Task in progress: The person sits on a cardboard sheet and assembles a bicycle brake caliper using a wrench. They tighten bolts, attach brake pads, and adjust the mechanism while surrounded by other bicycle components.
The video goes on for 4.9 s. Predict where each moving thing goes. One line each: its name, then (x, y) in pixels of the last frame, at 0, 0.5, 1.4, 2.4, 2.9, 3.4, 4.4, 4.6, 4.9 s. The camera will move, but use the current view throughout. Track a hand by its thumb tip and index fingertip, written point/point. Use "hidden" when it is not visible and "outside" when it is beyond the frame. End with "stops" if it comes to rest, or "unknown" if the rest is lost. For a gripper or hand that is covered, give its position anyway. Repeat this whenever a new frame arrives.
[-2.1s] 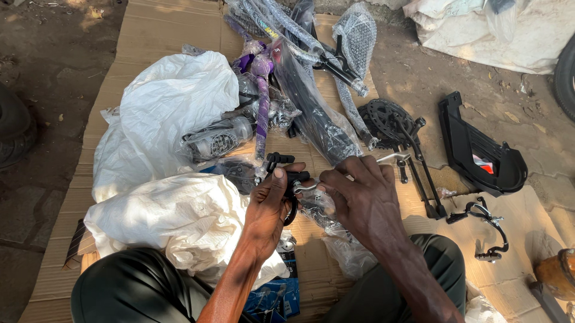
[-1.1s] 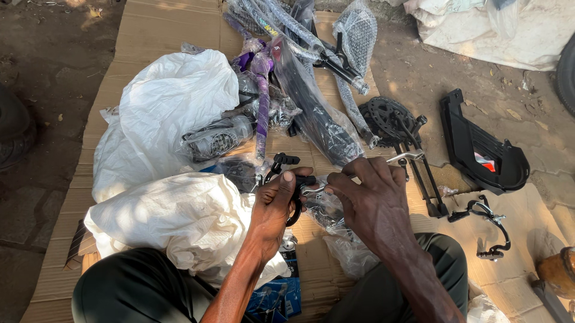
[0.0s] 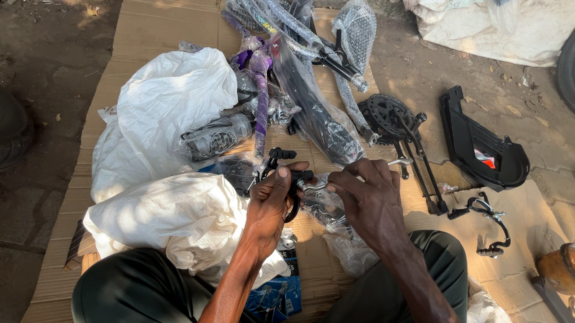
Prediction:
black and silver brake caliper: (285, 179) (290, 182) (293, 183) (271, 178) (285, 196) (281, 195) (287, 189) (291, 188) (291, 191)
silver ring wrench: (354, 174) (319, 210) (353, 188) (350, 209) (344, 229) (333, 245) (314, 250) stops
left hand: (284, 172)/(306, 170) (291, 173)/(309, 173) (294, 177)/(312, 178) (225, 159)/(255, 151) (218, 169)/(270, 173) (266, 166)/(277, 158) (321, 198)/(293, 161) (320, 200)/(302, 167) (318, 199)/(300, 168)
right hand: (335, 191)/(333, 181) (315, 200)/(307, 207) (332, 197)/(333, 192) (350, 190)/(336, 200) (332, 208)/(318, 206) (297, 238)/(302, 218) (307, 248)/(301, 238) (303, 255)/(303, 239) (301, 261)/(304, 235)

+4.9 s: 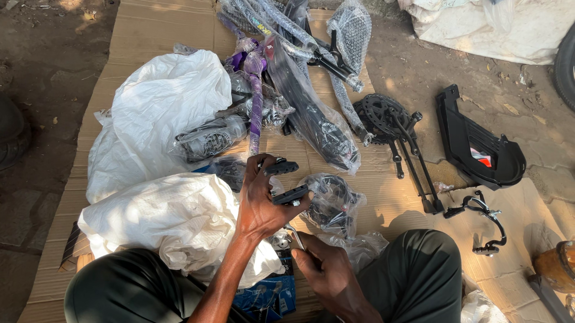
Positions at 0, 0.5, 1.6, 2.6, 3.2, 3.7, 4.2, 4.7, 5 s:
black and silver brake caliper: (282, 188) (290, 197) (272, 201) (269, 190) (278, 195) (259, 184) (255, 180) (280, 200) (277, 194)
silver ring wrench: (304, 249) (309, 283) (303, 258) (309, 247) (310, 252) (310, 244) (305, 262) (313, 230) (338, 209)
left hand: (308, 197)/(291, 166) (315, 203)/(302, 180) (285, 179)/(282, 175) (290, 174)/(272, 158) (299, 185)/(289, 172) (264, 173)/(253, 147) (269, 175)/(251, 139) (297, 207)/(298, 175) (295, 197)/(291, 169)
right hand: (293, 258)/(296, 232) (284, 251)/(276, 246) (295, 257)/(282, 246) (296, 213)/(293, 217) (287, 225)/(288, 225) (311, 242)/(308, 221) (302, 239)/(292, 253) (300, 229)/(300, 236) (336, 203)/(329, 216)

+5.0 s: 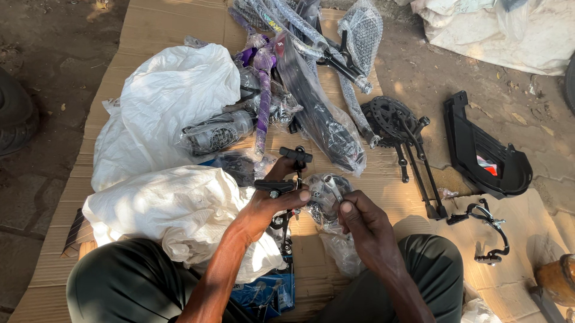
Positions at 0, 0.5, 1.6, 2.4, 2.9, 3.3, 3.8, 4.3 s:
black and silver brake caliper: (285, 193) (286, 193) (288, 193) (284, 189) (288, 195) (444, 191) (496, 217) (498, 218)
silver ring wrench: (346, 211) (338, 230) (344, 225) (327, 245) (314, 248) (312, 255) stops
small plastic bag of dark parts: (241, 167) (241, 167) (241, 167) (241, 167) (241, 167) (241, 167) (255, 169) (269, 172)
left hand: (303, 197)/(300, 169) (295, 184)/(299, 168) (291, 182)/(296, 164) (315, 197)/(289, 157) (312, 186)/(281, 184) (333, 208)/(331, 187) (248, 176)/(244, 182) (270, 168)/(263, 161)
right hand: (344, 205)/(336, 217) (321, 221)/(318, 232) (326, 213)/(332, 229) (323, 222)/(317, 244) (302, 228)/(308, 208) (458, 217)/(451, 213) (514, 233)/(506, 236) (360, 230)/(366, 206)

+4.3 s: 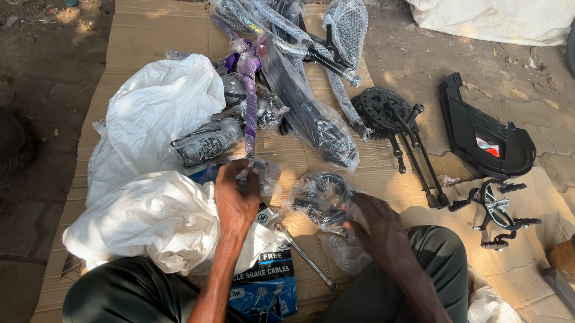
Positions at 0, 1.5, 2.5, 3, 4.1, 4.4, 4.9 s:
clear plastic caliper bag: (323, 199) (273, 178) (305, 190) (284, 196) (323, 191) (309, 203) (308, 188)
small plastic bag of dark parts: (247, 178) (229, 174) stops
left hand: (253, 173)/(246, 166) (267, 180)/(265, 182) (278, 203)/(279, 214) (288, 214)/(273, 171) (228, 164)/(236, 162) (245, 176)/(249, 168) (308, 211)/(313, 205)
right hand: (351, 226)/(355, 201) (271, 190)/(274, 177) (341, 179)/(338, 181) (290, 225)/(301, 190) (412, 189)/(413, 185) (392, 180)/(381, 188) (316, 229)/(319, 196)

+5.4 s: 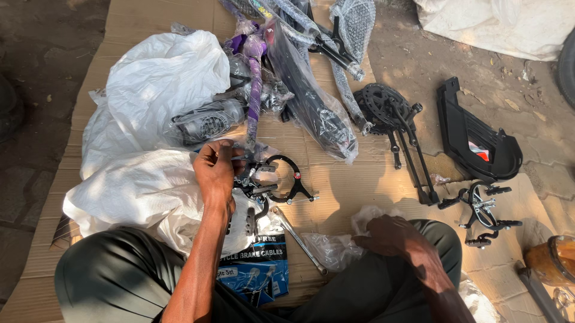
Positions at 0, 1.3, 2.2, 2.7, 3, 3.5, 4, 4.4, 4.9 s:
silver ring wrench: (299, 240) (299, 240) (299, 240) (299, 240) (300, 230) (331, 194) (344, 212) (353, 196) (342, 206)
clear plastic caliper bag: (368, 223) (359, 230) stops
black brake caliper with red sticker: (283, 179) (292, 181) (302, 182) (273, 151) (258, 149) (277, 161) (281, 183) (284, 172) (284, 175)
left hand: (225, 142)/(234, 147) (291, 183)/(287, 187) (293, 179)/(305, 177) (245, 146)/(268, 135) (226, 142)/(258, 127) (261, 158)/(285, 147) (278, 174)/(292, 181) (279, 162)/(288, 170) (282, 168)/(295, 175)
right hand: (356, 233)/(373, 239) (307, 209)/(312, 195) (320, 162)/(313, 170) (301, 221)/(302, 219) (299, 223)/(301, 220) (316, 182)/(314, 169) (318, 206)/(319, 214) (334, 185)/(330, 189) (320, 194)/(320, 196)

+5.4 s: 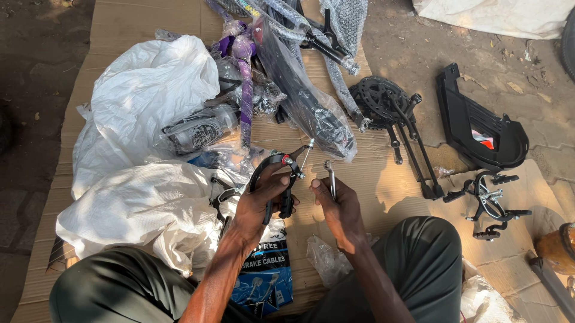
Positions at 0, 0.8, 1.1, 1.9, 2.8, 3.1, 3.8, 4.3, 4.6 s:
silver ring wrench: (333, 196) (331, 196) (335, 196) (337, 210) (343, 212) (344, 210) (347, 199) (352, 150) (332, 196)
black brake caliper with red sticker: (279, 179) (289, 185) (288, 187) (282, 179) (284, 185) (286, 182) (285, 182) (288, 189) (291, 187)
left hand: (286, 180)/(290, 166) (293, 193)/(296, 173) (296, 192)/(298, 179) (282, 188)/(293, 167) (287, 194)/(298, 177) (289, 193)/(299, 176) (290, 193)/(294, 176) (297, 203)/(300, 184) (299, 196)/(302, 180)
right hand: (315, 181)/(313, 191) (316, 174)/(312, 179) (326, 170)/(322, 173) (331, 197)/(322, 178) (329, 202)/(322, 190) (333, 198)/(325, 183) (328, 185)/(320, 185) (325, 179)/(318, 175) (312, 178)/(308, 189)

